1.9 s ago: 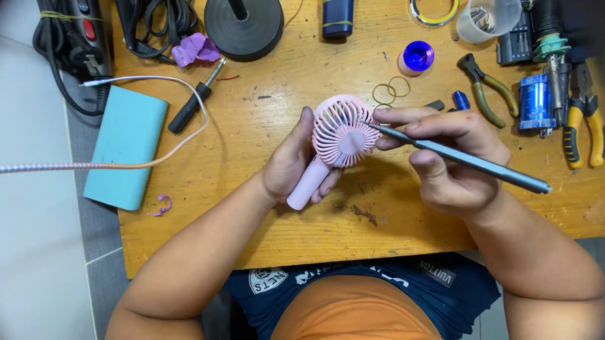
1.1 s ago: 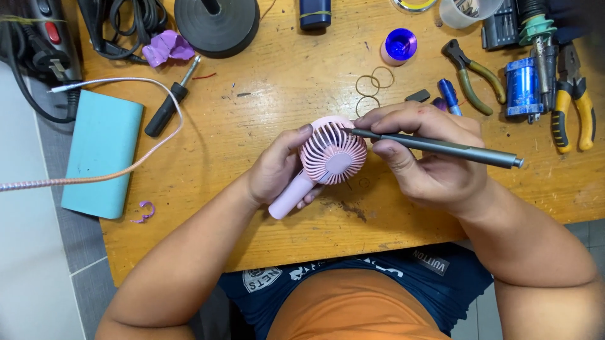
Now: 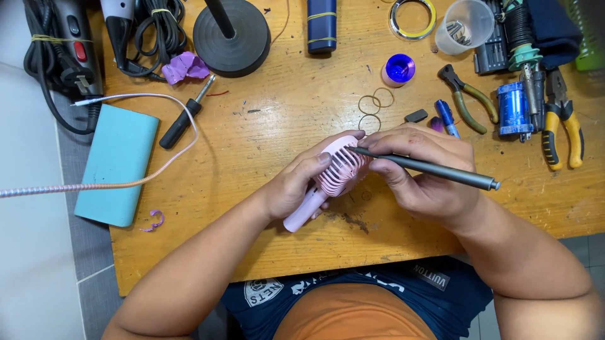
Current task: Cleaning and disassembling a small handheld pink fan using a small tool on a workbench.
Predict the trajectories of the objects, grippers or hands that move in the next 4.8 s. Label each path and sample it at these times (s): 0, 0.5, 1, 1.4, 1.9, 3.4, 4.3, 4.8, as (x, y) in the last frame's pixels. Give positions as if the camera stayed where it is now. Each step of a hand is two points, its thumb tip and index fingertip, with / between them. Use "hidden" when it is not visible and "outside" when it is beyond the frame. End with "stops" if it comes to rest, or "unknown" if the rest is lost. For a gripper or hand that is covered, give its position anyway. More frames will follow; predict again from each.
pink handheld fan: (335, 174) (330, 179) (324, 180) (327, 181) (338, 175) (351, 165) (350, 177) (351, 161)
gray pen-style precision screwdriver: (424, 167) (410, 182) (403, 178) (403, 181) (413, 170) (433, 166) (427, 169) (480, 168)
left hand: (330, 158)/(358, 133) (324, 147)/(355, 142) (319, 144)/(346, 139) (317, 144)/(342, 139) (324, 148)/(348, 131) (336, 170)/(350, 116) (339, 177)/(355, 133) (339, 186)/(339, 110)
right hand: (370, 164)/(367, 150) (361, 179)/(359, 164) (355, 166)/(346, 162) (354, 166)/(343, 165) (362, 162)/(355, 158) (377, 169)/(376, 153) (367, 173)/(365, 162) (429, 171)/(408, 156)

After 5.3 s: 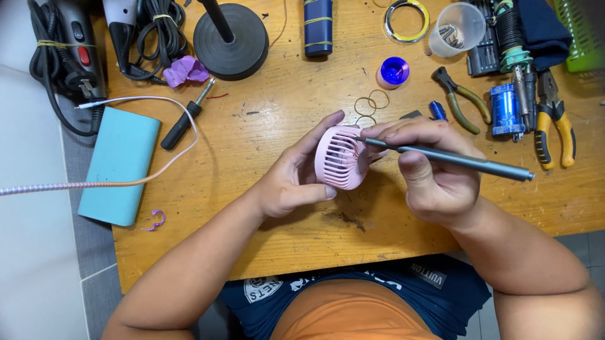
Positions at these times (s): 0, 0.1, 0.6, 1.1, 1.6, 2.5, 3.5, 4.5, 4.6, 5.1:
pink handheld fan: (342, 158) (332, 156) (323, 159) (327, 176) (334, 182) (332, 184) (330, 188) (331, 172) (332, 162) (334, 156)
gray pen-style precision screwdriver: (445, 157) (434, 168) (413, 177) (413, 182) (424, 160) (415, 157) (405, 158) (469, 161) (465, 152) (420, 178)
left hand: (336, 193)/(341, 115) (328, 190)/(338, 115) (301, 144)/(336, 120) (306, 144)/(355, 143) (317, 149)/(358, 156) (314, 142)/(353, 177) (324, 153)/(352, 164) (309, 152)/(353, 140) (299, 158)/(341, 128) (308, 148)/(328, 133)
right hand: (404, 155)/(390, 141) (393, 164)/(381, 151) (384, 177)/(371, 156) (376, 183)/(371, 160) (382, 163)/(378, 150) (375, 158)/(371, 148) (363, 158)/(360, 154) (432, 157)/(419, 143) (429, 149)/(419, 129) (383, 179)/(378, 159)

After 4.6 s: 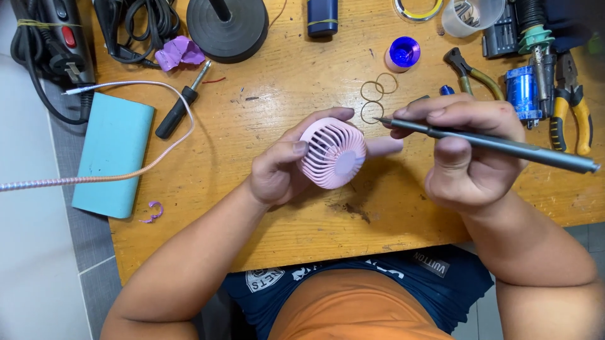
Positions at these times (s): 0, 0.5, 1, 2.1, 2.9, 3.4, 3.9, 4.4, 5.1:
pink handheld fan: (337, 152) (340, 146) (340, 154) (340, 177) (338, 179) (335, 181) (337, 177) (337, 177) (331, 180)
gray pen-style precision screwdriver: (487, 143) (434, 171) (435, 167) (420, 136) (427, 145) (418, 164) (419, 165) (425, 163) (441, 150)
left hand: (303, 149)/(347, 115) (311, 137)/(334, 121) (307, 130)/(349, 122) (329, 135)/(353, 150) (327, 138)/(353, 152) (328, 141)/(356, 154) (330, 144)/(354, 149) (322, 146)/(352, 151) (312, 132)/(348, 158)
right hand: (447, 139)/(434, 117) (393, 172)/(387, 150) (391, 169)/(384, 143) (378, 144)/(374, 135) (381, 153)/(377, 141) (371, 169)/(367, 150) (368, 172)/(369, 150) (373, 167)/(370, 149) (390, 160)/(386, 146)

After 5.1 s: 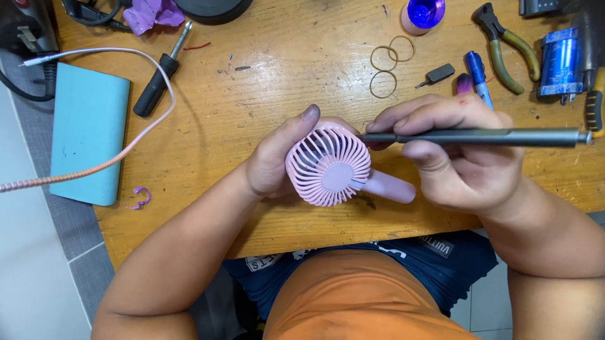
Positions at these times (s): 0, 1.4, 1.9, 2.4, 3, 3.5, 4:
pink handheld fan: (336, 167) (342, 173) (348, 171) (351, 155) (355, 112) (354, 110) (345, 102)
gray pen-style precision screwdriver: (475, 137) (452, 215) (459, 205) (460, 185) (471, 94) (469, 155) (528, 99)
left hand: (314, 110)/(355, 141) (324, 154)/(366, 130) (330, 156)/(365, 129) (323, 166)/(360, 115) (347, 170)/(337, 83) (353, 171)/(336, 90) (346, 160)/(337, 74)
right hand: (408, 148)/(404, 129) (388, 195)/(388, 167) (389, 189)/(389, 162) (404, 179)/(391, 157) (450, 102)/(439, 85) (424, 165)/(418, 132) (534, 101)/(495, 75)

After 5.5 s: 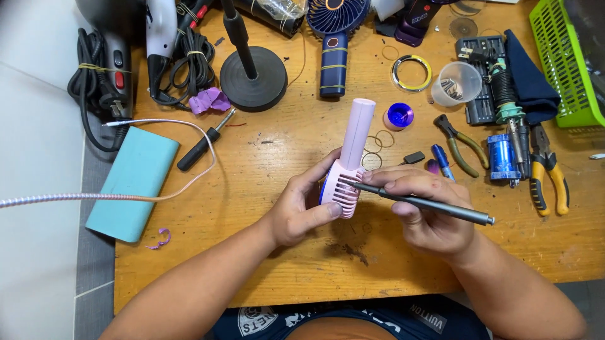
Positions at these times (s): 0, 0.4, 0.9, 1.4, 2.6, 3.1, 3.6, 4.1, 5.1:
pink handheld fan: (345, 176) (345, 184) (345, 190) (342, 194) (344, 196) (344, 202) stops
gray pen-style precision screwdriver: (418, 202) (420, 209) (410, 214) (425, 200) (422, 208) (413, 195) (414, 192) (423, 187) (414, 202)
left hand: (338, 210)/(344, 150) (321, 186)/(354, 160) (320, 170)/(356, 189) (312, 167)/(356, 190) (320, 171)/(360, 193) (322, 172)/(361, 202) (321, 176)/(357, 206) stops
right hand: (397, 208)/(386, 191) (390, 212)/(382, 193) (376, 210)/(375, 192) (395, 199)/(393, 184) (394, 208)/(391, 190) (381, 194)/(382, 183) (381, 194)/(382, 182) (392, 188)/(389, 183) (380, 201)/(382, 188)

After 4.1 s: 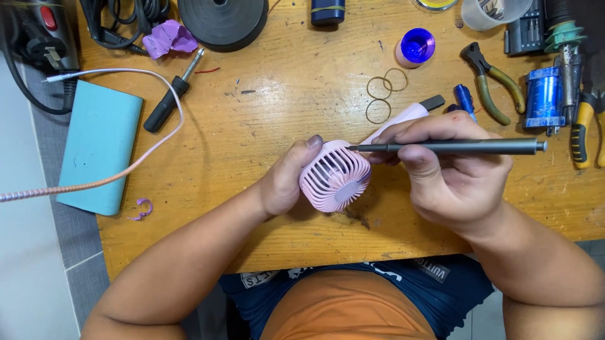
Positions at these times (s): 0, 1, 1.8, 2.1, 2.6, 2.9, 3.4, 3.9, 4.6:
gray pen-style precision screwdriver: (448, 147) (432, 167) (434, 163) (433, 165) (437, 156) (446, 142) (446, 176) (424, 174) (445, 130)
left hand: (318, 137)/(363, 167) (314, 134)/(361, 168) (309, 135)/(360, 165) (313, 139)/(359, 164) (314, 140)/(359, 164) (318, 143)/(370, 162) (321, 159)/(366, 170) (316, 139)/(357, 161) (327, 149)/(363, 155)
right hand: (405, 149)/(402, 141) (388, 166)/(391, 148) (377, 163)/(393, 146) (373, 162)/(387, 147) (379, 155)/(388, 142) (390, 146)/(393, 139) (383, 176)/(389, 159) (367, 169)/(378, 149) (394, 139)/(390, 130)

